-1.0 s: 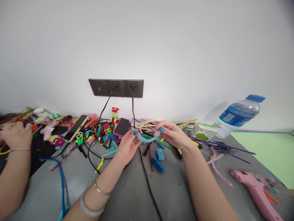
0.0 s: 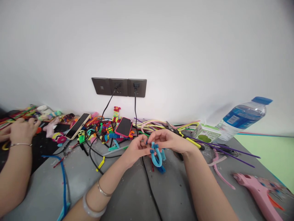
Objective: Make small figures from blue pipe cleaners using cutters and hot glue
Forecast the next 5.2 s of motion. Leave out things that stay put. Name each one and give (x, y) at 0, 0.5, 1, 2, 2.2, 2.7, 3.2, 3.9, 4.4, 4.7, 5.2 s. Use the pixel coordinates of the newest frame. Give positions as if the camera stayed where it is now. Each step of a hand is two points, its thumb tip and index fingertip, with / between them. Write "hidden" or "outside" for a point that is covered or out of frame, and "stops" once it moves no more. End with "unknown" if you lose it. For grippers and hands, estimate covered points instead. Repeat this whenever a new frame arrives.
light blue pipe cleaner bunch: (157, 157) (147, 137) (146, 135) (140, 134) (139, 134) (140, 132) (143, 132) (149, 135) (150, 136) (151, 139) (151, 140)
left hand: (156, 150)/(145, 145) (150, 139)/(147, 135) (147, 141)/(146, 135) (145, 137)/(144, 132) (145, 138)/(144, 133) (145, 136)/(145, 134) (146, 137)/(146, 135) (149, 140)/(151, 140) (150, 140)/(149, 141) (151, 143)/(152, 143) (151, 144)/(155, 146)
right hand: (153, 146)/(149, 143) (152, 131)/(152, 131) (150, 129)/(151, 129) (146, 135)/(149, 134) (145, 135)/(148, 134) (143, 137)/(148, 137) (149, 129)/(149, 130) (149, 131)/(148, 133) (149, 135)/(148, 136) (151, 136)/(150, 136) (151, 137)/(150, 137)

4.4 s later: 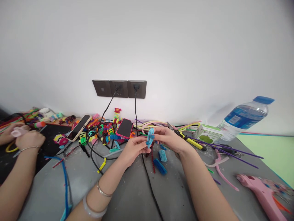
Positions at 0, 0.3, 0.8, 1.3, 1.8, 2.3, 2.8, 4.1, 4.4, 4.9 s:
light blue pipe cleaner bunch: (150, 137) (151, 139) (152, 141) (149, 137) (147, 134) (144, 133) (144, 133) (152, 142) (150, 139) (151, 142)
left hand: (150, 141)/(150, 142) (152, 144)/(153, 143) (151, 145)/(156, 147) (149, 143)/(153, 142) (150, 141)/(151, 140) (147, 140)/(150, 138) (147, 140)/(148, 139) (149, 148)/(150, 152) (147, 147)/(150, 149) (147, 149)/(150, 152)
right hand: (149, 136)/(148, 137) (152, 137)/(151, 137) (152, 138)/(151, 138) (149, 137)/(151, 137) (150, 139)/(151, 140) (146, 133)/(151, 135) (145, 134)/(151, 136) (151, 130)/(159, 138) (152, 130)/(153, 135) (155, 141)/(152, 139)

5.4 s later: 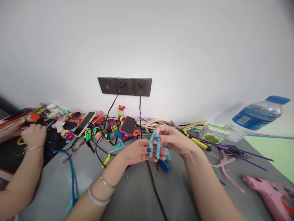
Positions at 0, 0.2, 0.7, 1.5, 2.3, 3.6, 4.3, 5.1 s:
light blue pipe cleaner bunch: (155, 143) (154, 142) (154, 140) (155, 135) (154, 137) (145, 126) (145, 128) (139, 122)
yellow and black cutters: (198, 142) (198, 142) (198, 142) (198, 142) (198, 142) (190, 133) (164, 143) (156, 138)
left hand: (154, 148)/(161, 149) (152, 147)/(158, 148) (152, 148)/(153, 150) (154, 141)/(152, 140) (155, 143)/(154, 143) (145, 131)/(143, 132) (142, 134)/(143, 135) (135, 129)/(137, 130)
right hand: (156, 139)/(155, 138) (154, 137)/(154, 137) (156, 136)/(155, 135) (155, 127)/(157, 132) (152, 127)/(154, 134) (187, 130)/(174, 129) (161, 141)/(157, 144) (151, 143)/(144, 131)

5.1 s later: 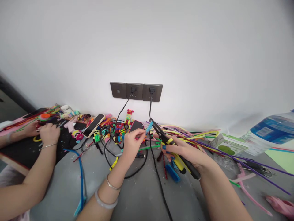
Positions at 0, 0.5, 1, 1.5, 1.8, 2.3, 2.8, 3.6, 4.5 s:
light blue pipe cleaner bunch: (149, 127) (154, 129) (164, 137) (165, 139) (167, 142) (166, 147) (168, 144) (169, 144) (176, 130)
yellow and black cutters: (169, 145) (194, 136) (195, 151) (223, 159) stops
left hand: (144, 134)/(147, 134) (148, 136)/(150, 137) (158, 143)/(158, 142) (161, 147)/(162, 145) (161, 148)/(164, 146) (160, 149)/(162, 150) (159, 149)/(158, 145) (162, 150)/(162, 149) (178, 172)/(181, 166)
right hand: (162, 149)/(154, 137) (183, 131)/(181, 125) (182, 130)/(182, 126) (163, 138)/(162, 138) (167, 143)/(169, 143) (172, 145)/(172, 147) (178, 141)/(175, 141) (173, 144)/(170, 142) (183, 125)/(177, 125)

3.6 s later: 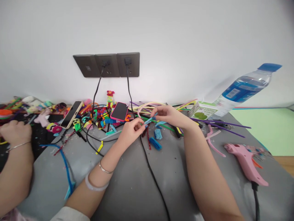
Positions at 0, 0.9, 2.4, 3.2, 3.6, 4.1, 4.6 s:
light blue pipe cleaner bunch: (150, 120) (155, 105) (158, 104) (148, 116) (148, 114) (145, 116) (144, 114)
dark blue folded pipe cleaner piece: (155, 144) (155, 144) (154, 144) (141, 121) (141, 120) (139, 120) (140, 115)
left hand: (145, 127)/(144, 126) (158, 143)/(161, 137) (154, 147)/(156, 143) (142, 123)/(141, 118) (142, 123)/(140, 119) (141, 122)/(139, 117) (137, 118)/(139, 114)
right hand: (153, 119)/(151, 118) (161, 98)/(156, 100) (157, 104)/(157, 102) (144, 116)/(146, 117) (143, 115)/(145, 116) (143, 118)/(143, 119) (145, 114)/(145, 113)

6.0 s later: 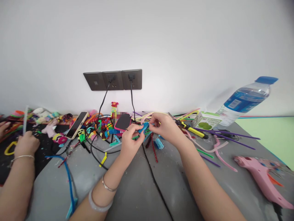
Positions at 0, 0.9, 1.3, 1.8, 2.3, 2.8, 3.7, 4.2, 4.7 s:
light blue pipe cleaner bunch: (147, 126) (148, 137) (145, 133) (143, 127) (144, 130) (144, 130) (144, 132) (144, 131) (144, 127)
dark blue folded pipe cleaner piece: (143, 128) (156, 149) stops
left hand: (142, 132)/(144, 129) (149, 131)/(146, 133) (145, 128)/(142, 129) (139, 125)/(137, 126) (143, 131)/(145, 131) (142, 131)/(143, 132) (142, 128)/(141, 127) stops
right hand: (151, 126)/(153, 126) (148, 130)/(146, 131) (147, 126)/(147, 127) (142, 128)/(143, 128) (147, 128)/(147, 130) (146, 128)/(146, 130) (153, 130)/(152, 133) (152, 134)/(150, 136) (147, 128)/(151, 129)

